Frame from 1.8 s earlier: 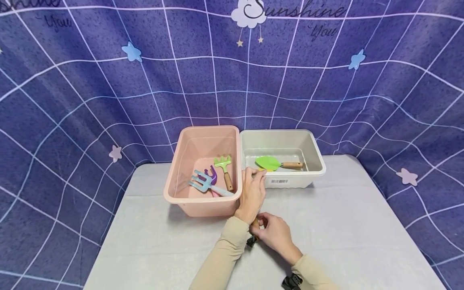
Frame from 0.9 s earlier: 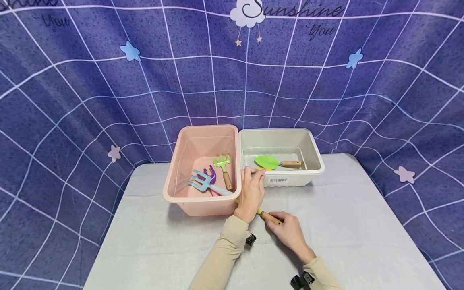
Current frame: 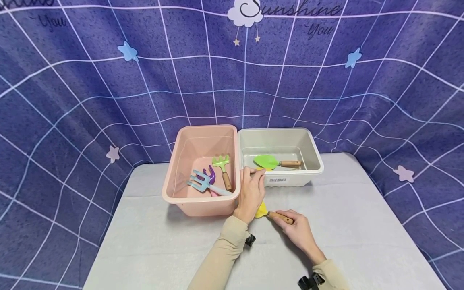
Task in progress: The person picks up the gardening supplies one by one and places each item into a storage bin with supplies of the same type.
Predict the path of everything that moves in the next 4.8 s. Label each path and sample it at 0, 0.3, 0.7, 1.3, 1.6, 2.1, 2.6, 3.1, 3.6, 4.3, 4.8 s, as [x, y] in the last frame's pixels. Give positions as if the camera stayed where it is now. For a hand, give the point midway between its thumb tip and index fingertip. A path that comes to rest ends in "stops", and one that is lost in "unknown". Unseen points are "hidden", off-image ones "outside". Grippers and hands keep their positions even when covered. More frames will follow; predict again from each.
yellow shovel with wooden handle: [269, 213] [270, 213] [274, 210] [276, 210] [277, 210] [281, 209] [285, 209] [289, 207] [290, 205] [291, 205] [293, 203]
right hand: [269, 216] [271, 215] [276, 213] [279, 213] [281, 213] [286, 213] [291, 213] [296, 211] [296, 210] [298, 209] [301, 208]

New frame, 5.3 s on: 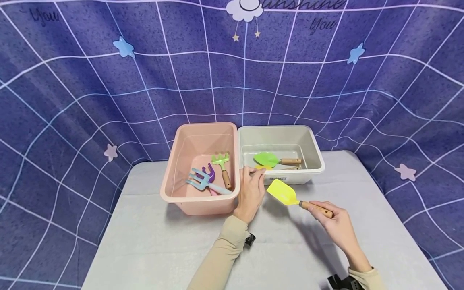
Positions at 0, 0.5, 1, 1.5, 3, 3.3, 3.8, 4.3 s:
yellow shovel with wooden handle: [296, 201] [297, 200] [296, 198] [296, 196] [297, 191] [296, 189] [296, 188] [295, 185]
right hand: [304, 206] [306, 205] [305, 203] [305, 201] [306, 195] [306, 194] [304, 191] [304, 188]

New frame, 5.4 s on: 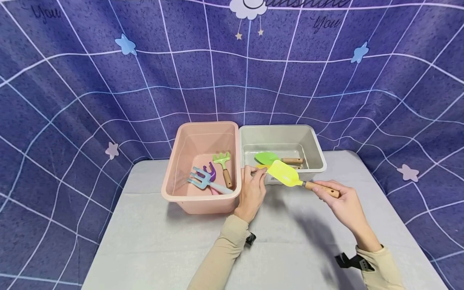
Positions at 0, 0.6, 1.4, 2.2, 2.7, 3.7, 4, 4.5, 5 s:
yellow shovel with wooden handle: [298, 182] [296, 180] [296, 178] [296, 173] [297, 168] [297, 162] [297, 161] [295, 158] [293, 156]
right hand: [308, 185] [307, 184] [304, 181] [305, 176] [307, 171] [307, 164] [307, 163] [304, 159] [303, 156]

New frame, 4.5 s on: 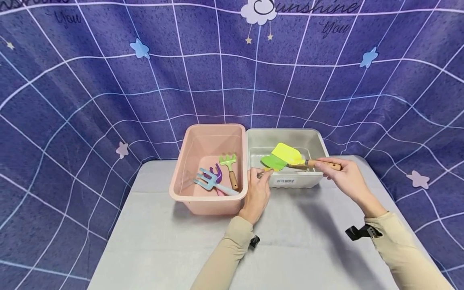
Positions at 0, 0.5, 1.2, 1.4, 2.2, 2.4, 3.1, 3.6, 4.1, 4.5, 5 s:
yellow shovel with wooden handle: [302, 160] [300, 159] [300, 155] [299, 155] [300, 154] [299, 153] [297, 153] [292, 154] [288, 165] [281, 168] [281, 168]
right hand: [311, 162] [310, 159] [308, 155] [306, 154] [306, 154] [306, 152] [303, 151] [296, 152] stops

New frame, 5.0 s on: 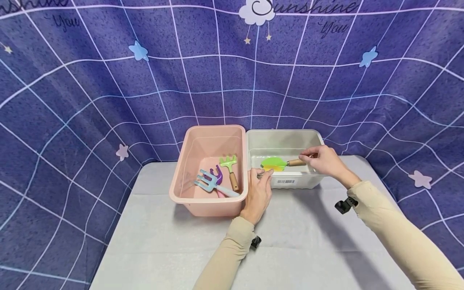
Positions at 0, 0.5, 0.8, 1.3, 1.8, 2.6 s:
right hand: [295, 156] [297, 157] [298, 158] [298, 162] [295, 169] unknown

